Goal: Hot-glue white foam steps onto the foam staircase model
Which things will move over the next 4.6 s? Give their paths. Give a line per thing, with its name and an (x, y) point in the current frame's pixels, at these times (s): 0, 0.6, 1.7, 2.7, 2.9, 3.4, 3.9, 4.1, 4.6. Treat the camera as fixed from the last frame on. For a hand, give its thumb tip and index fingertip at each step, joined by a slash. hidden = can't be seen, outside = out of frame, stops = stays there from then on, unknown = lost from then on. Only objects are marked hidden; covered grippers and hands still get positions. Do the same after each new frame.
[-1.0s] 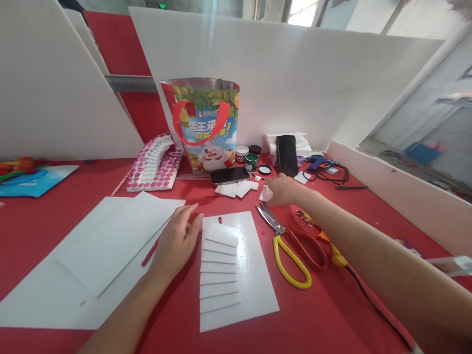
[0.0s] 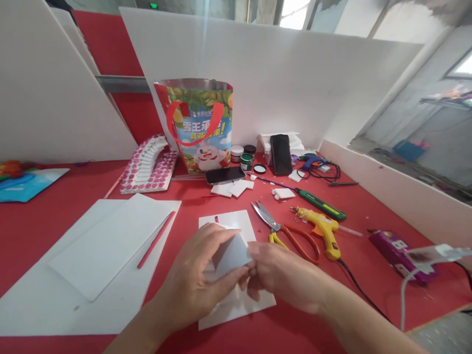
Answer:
small white foam step piece: (234, 257) (184, 205) (192, 217) (201, 226) (202, 227) (202, 227) (202, 225) (200, 224) (198, 220)
yellow hot glue gun: (322, 225) (320, 224) (260, 201) (252, 213) (253, 213) (252, 213) (249, 215) (248, 215) (245, 222)
left hand: (240, 264)/(239, 237) (208, 207)/(188, 202) (191, 214)/(200, 214) (193, 220)/(213, 224) (192, 220)/(213, 223) (194, 221)/(213, 226) (194, 220)/(212, 224) (192, 219)/(210, 222) (191, 215)/(207, 214)
right hand: (250, 251)/(245, 273) (323, 239)/(336, 248) (252, 211)/(246, 219) (247, 225)/(246, 248) (247, 225)/(246, 248) (244, 224)/(249, 249) (243, 227)/(251, 253) (241, 228)/(251, 252) (236, 236)/(249, 255)

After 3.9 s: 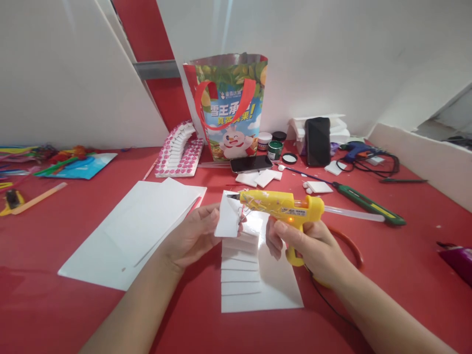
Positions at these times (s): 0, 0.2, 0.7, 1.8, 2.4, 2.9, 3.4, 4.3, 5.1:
small white foam step piece: (229, 214) (227, 214) (225, 209) (209, 196) (227, 214) (229, 217) (230, 218) (227, 215) (217, 205)
yellow hot glue gun: (286, 209) (285, 210) (281, 217) (269, 230) (294, 213) (292, 213) (290, 213) (287, 216) (277, 223)
left hand: (221, 209)/(239, 215) (220, 207)/(237, 212) (219, 204)/(234, 203) (203, 197)/(215, 178) (219, 216)/(235, 209) (222, 219)/(238, 212) (223, 219)/(239, 213) (221, 217)/(235, 208) (211, 207)/(224, 195)
right hand: (275, 223)/(282, 251) (274, 223)/(282, 251) (267, 231)/(279, 253) (259, 245)/(272, 265) (280, 224)/(277, 239) (276, 225)/(284, 250) (275, 226)/(283, 251) (271, 228)/(280, 247) (263, 239)/(277, 255)

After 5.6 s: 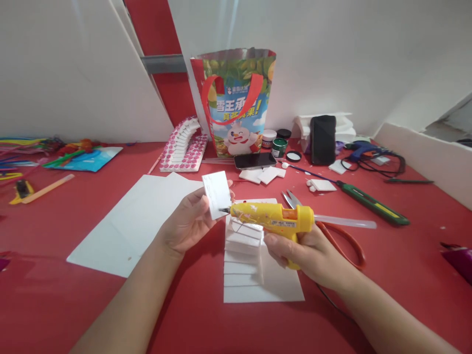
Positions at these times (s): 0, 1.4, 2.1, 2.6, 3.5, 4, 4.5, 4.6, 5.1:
small white foam step piece: (217, 194) (209, 186) (208, 187) (212, 189) (246, 205) (258, 214) (254, 207) (253, 210) (254, 205)
yellow hot glue gun: (277, 220) (292, 205) (387, 211) (387, 214) (385, 219) stops
left hand: (211, 195)/(224, 184) (200, 184)/(212, 170) (200, 186)/(211, 172) (205, 186)/(216, 175) (240, 217)/(246, 198) (248, 231)/(257, 206) (234, 198)/(237, 212) stops
right hand: (264, 236)/(278, 254) (285, 216)/(280, 240) (365, 213)/(371, 235) unknown

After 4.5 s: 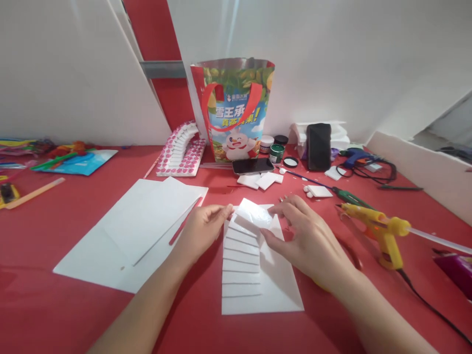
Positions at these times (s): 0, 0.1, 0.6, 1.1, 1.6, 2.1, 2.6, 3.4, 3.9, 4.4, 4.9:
left hand: (233, 205)/(235, 218) (235, 205)/(236, 221) (235, 203)/(233, 222) (238, 206)/(229, 227) (240, 207)/(229, 228) (240, 207)/(230, 227) (241, 210)/(233, 227) (239, 208)/(229, 229) (242, 212)/(232, 228) (243, 213)/(230, 229) (239, 209)/(234, 228)
right hand: (267, 227)/(270, 215) (265, 229)/(267, 218) (266, 223)/(270, 211) (262, 228)/(265, 215) (262, 229)/(264, 217) (261, 229)/(265, 217) (261, 228)/(264, 217) (259, 224)/(273, 239) stops

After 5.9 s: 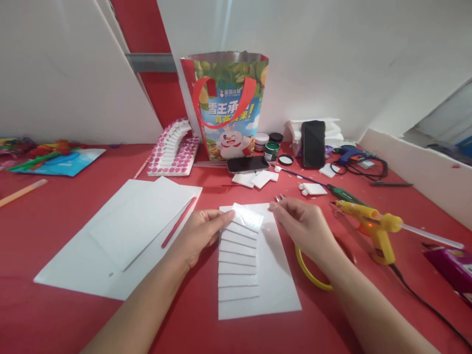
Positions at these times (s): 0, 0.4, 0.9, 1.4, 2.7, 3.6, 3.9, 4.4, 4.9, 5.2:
small white foam step piece: (247, 217) (239, 216) (245, 217) (222, 221) (242, 217) stops
white foam staircase model on base: (251, 261) (251, 261) (251, 262) (231, 270) (249, 259) stops
left hand: (236, 210)/(225, 231) (239, 212)/(229, 228) (238, 213)/(231, 227) (221, 207)/(222, 215) (233, 211)/(229, 217) (234, 211)/(224, 227) (235, 212)/(224, 226) (235, 213)/(225, 227) (236, 213)/(225, 228) (234, 210)/(225, 228)
right hand: (270, 205)/(272, 219) (240, 241)/(235, 209) (257, 218)/(251, 194) (308, 176)/(275, 191) (271, 199)/(274, 217) (256, 214)/(264, 234) (250, 223)/(262, 237) stops

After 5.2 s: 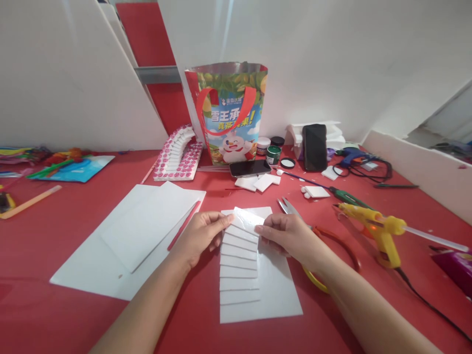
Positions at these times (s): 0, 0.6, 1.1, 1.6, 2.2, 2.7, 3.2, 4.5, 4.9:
small white foam step piece: (248, 221) (248, 222) (248, 222) (248, 222) (248, 222) (248, 222) (253, 218) (240, 206) (240, 206)
white foam staircase model on base: (253, 265) (253, 265) (253, 265) (253, 265) (253, 265) (258, 262) (246, 251) (241, 228) (241, 228)
thin red stick: (184, 225) (184, 225) (199, 210) (223, 192) (312, 212) (333, 213) (342, 197) (254, 222) (248, 230)
left hand: (236, 213)/(228, 231) (191, 198)/(190, 203) (190, 213)/(191, 220) (211, 205)/(212, 201) (267, 253)/(229, 208) (249, 265)/(232, 222) (218, 248)/(242, 205) (251, 247)/(251, 245) (246, 245)/(246, 243)
right hand: (251, 227)/(266, 239) (272, 203)/(279, 223) (273, 206)/(279, 224) (283, 205)/(282, 214) (322, 186)/(312, 204) (324, 185)/(313, 185) (326, 195)/(315, 184) (249, 239)/(255, 245) (248, 229)/(256, 241)

